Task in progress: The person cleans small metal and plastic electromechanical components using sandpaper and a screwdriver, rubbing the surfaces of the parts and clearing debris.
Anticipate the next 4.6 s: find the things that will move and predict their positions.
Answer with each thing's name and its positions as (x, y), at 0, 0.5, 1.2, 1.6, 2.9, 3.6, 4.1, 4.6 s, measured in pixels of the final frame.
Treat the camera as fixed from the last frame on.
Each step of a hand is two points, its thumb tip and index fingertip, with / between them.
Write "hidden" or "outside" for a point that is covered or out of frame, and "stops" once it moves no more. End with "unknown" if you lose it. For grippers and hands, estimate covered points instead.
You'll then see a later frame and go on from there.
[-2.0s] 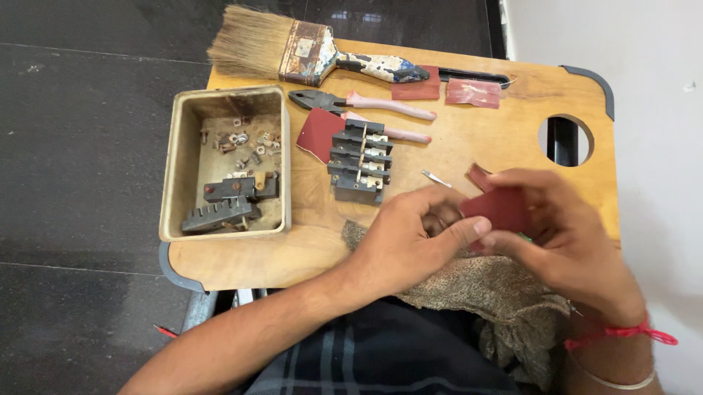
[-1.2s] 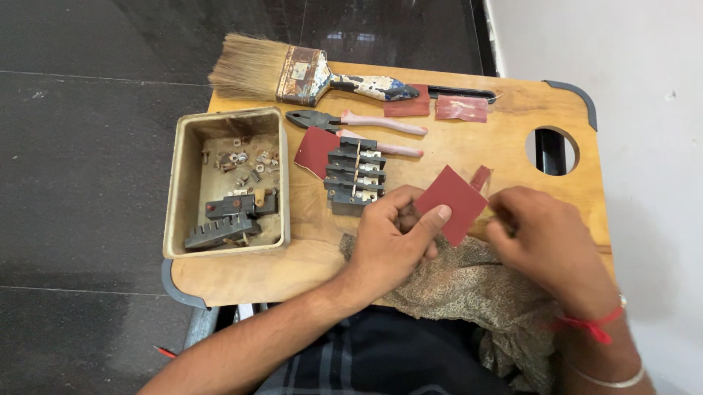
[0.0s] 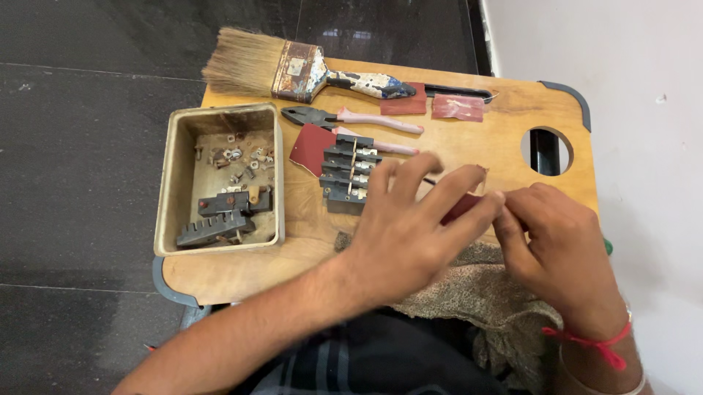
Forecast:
red sandpaper piece: (462, 207) (488, 205) (499, 172) (504, 162) (497, 163) (482, 159) (489, 160) (479, 176)
screwdriver with green handle and yellow shaft: (516, 217) (522, 218) (544, 205) (678, 241) (661, 220) (514, 165) (515, 167) (505, 185)
left hand: (463, 223)/(482, 201) (475, 191)/(463, 187) (464, 185)/(474, 173) (452, 184)/(447, 179) (491, 167)/(464, 143) (460, 149)/(449, 132) (452, 160)/(446, 144) (434, 160)/(427, 148)
right hand: (496, 206)/(497, 202) (502, 206)/(500, 190) (497, 197)/(512, 186) (496, 181)/(508, 176) (506, 151)/(510, 149) (492, 159)/(504, 156) (489, 159)/(507, 158) (463, 200)/(489, 176)

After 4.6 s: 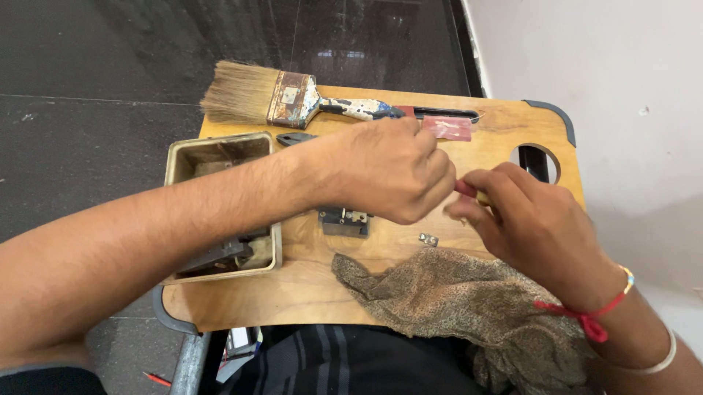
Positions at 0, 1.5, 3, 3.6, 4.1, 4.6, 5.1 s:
red sandpaper piece: (464, 189) (461, 164) (479, 127) (492, 190) (498, 139) (500, 147) (494, 159)
screwdriver with green handle and yellow shaft: (482, 197) (493, 202) (556, 85) (501, 224) (505, 179) (541, 183) (512, 191)
left hand: (421, 174)/(413, 163) (452, 170)/(465, 143) (470, 140)/(461, 148) (493, 193)/(480, 198) (483, 155)/(479, 165) (489, 166)/(467, 152) (471, 167)/(457, 180)
right hand: (450, 212)/(473, 188) (472, 213)/(470, 179) (555, 81)/(535, 89) (617, 111)/(615, 96) (626, 145)/(613, 141) (574, 181)/(582, 165) (549, 228)/(546, 195)

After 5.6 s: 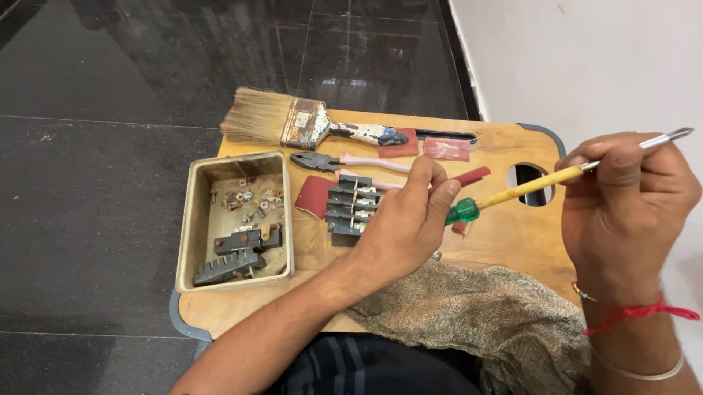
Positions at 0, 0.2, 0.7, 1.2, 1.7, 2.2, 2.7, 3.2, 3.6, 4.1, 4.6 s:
red sandpaper piece: (469, 177) (474, 172) (446, 167) (456, 173) (455, 166) (451, 171) (450, 180) (468, 215) (477, 226) (471, 236) (463, 228)
screwdriver with green handle and yellow shaft: (522, 190) (528, 185) (504, 176) (503, 187) (500, 183) (546, 177) (614, 207) (562, 217) (546, 228) (530, 250) (497, 233)
left hand: (457, 180)/(445, 187) (456, 180)/(444, 187) (435, 179)/(421, 181) (449, 191)/(431, 187) (446, 184)/(428, 180) (440, 179)/(436, 186) (427, 186)/(437, 182) (452, 222)/(466, 206) (461, 235)/(469, 212) (468, 246)/(477, 230) (458, 241)/(474, 223)
right hand: (621, 159)/(585, 171) (643, 152)/(600, 171) (650, 126)/(594, 138) (624, 138)/(585, 161) (616, 139)/(572, 165) (548, 181)/(520, 184) (633, 217)/(624, 198) (603, 227)/(588, 195) (574, 241)/(562, 224) (522, 264)/(523, 229) (523, 262)/(496, 212)

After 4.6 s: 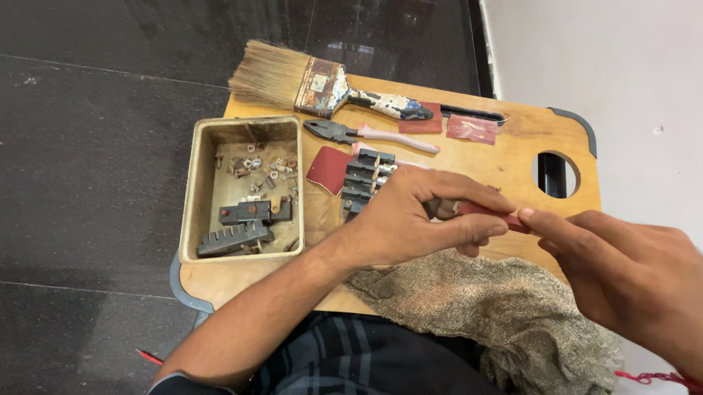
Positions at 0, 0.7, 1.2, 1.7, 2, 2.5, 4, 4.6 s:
red sandpaper piece: (490, 216) (481, 205) (475, 186) (482, 197) (480, 188) (476, 187) (489, 181) (460, 171)
screwdriver with green handle and yellow shaft: (527, 224) (514, 257) (493, 212) (497, 239) (500, 233) (501, 231) (501, 211) (483, 214)
left hand: (492, 230)/(508, 212) (483, 217)/(506, 229) (481, 200)/(496, 193) (478, 197)/(500, 197) (470, 181)/(507, 175) (476, 199)/(488, 180) (480, 197)/(480, 161) (456, 171)/(468, 155)
right hand: (544, 255)/(524, 202) (515, 250)/(504, 239) (490, 226)/(490, 199) (512, 213)/(483, 223) (497, 215)/(475, 189) (498, 205)/(495, 208) (482, 199)/(490, 197) (481, 210)/(490, 183)

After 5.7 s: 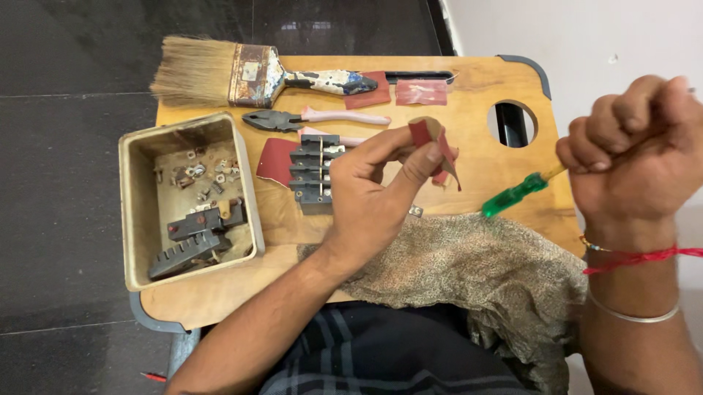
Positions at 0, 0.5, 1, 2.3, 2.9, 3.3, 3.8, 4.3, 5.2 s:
red sandpaper piece: (435, 143) (449, 157) (451, 164) (426, 161) (434, 160) (449, 169) (460, 160) (452, 164) (437, 168)
screwdriver with green handle and yellow shaft: (558, 171) (565, 171) (555, 154) (442, 182) (446, 189) (460, 213) (463, 180) (471, 188) (432, 162)
left hand: (436, 155)/(443, 141) (452, 171)/(457, 149) (453, 178)/(454, 156) (429, 166)/(440, 159) (434, 175)/(441, 160) (445, 189)/(449, 180) (446, 186)/(445, 161) (440, 182)/(457, 174) (435, 173)/(443, 164)
right hand: (682, 86)/(633, 146) (629, 110)/(633, 165) (586, 118)/(588, 163) (448, 192)/(459, 181) (452, 178)/(454, 174) (460, 185)/(451, 190) (465, 181)/(475, 174) (475, 200)/(480, 171) (442, 206)/(481, 165)

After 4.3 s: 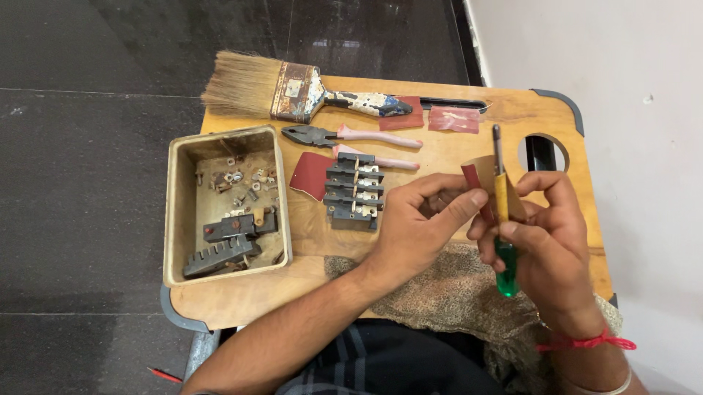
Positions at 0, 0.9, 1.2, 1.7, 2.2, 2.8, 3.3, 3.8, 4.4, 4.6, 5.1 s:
red sandpaper piece: (485, 184) (470, 186) (462, 176) (479, 171) (496, 168) (500, 183) (506, 182) (516, 165) (520, 157) (521, 160) (515, 154)
screwdriver with green handle and yellow shaft: (502, 208) (465, 181) (458, 177) (475, 180) (505, 189) (517, 211) (518, 204) (523, 198) (535, 197) (534, 179) (531, 170)
left hand: (474, 201)/(491, 194) (469, 191)/(476, 183) (458, 181)/(464, 173) (479, 189)/(474, 181) (487, 199)/(485, 192) (474, 205)/(463, 206) (461, 203)/(470, 183) (476, 188)/(475, 176) (482, 181)/(484, 165) (484, 158)/(478, 148) (493, 169)/(470, 149)
right hand: (505, 221)/(513, 193) (472, 224)/(515, 187) (472, 205)/(467, 203) (492, 198)/(491, 198) (513, 191)/(526, 192) (513, 211)/(523, 204) (510, 219)/(542, 168) (513, 184)/(532, 184) (517, 187)/(532, 175) (520, 168)/(529, 163) (513, 156)/(536, 158)

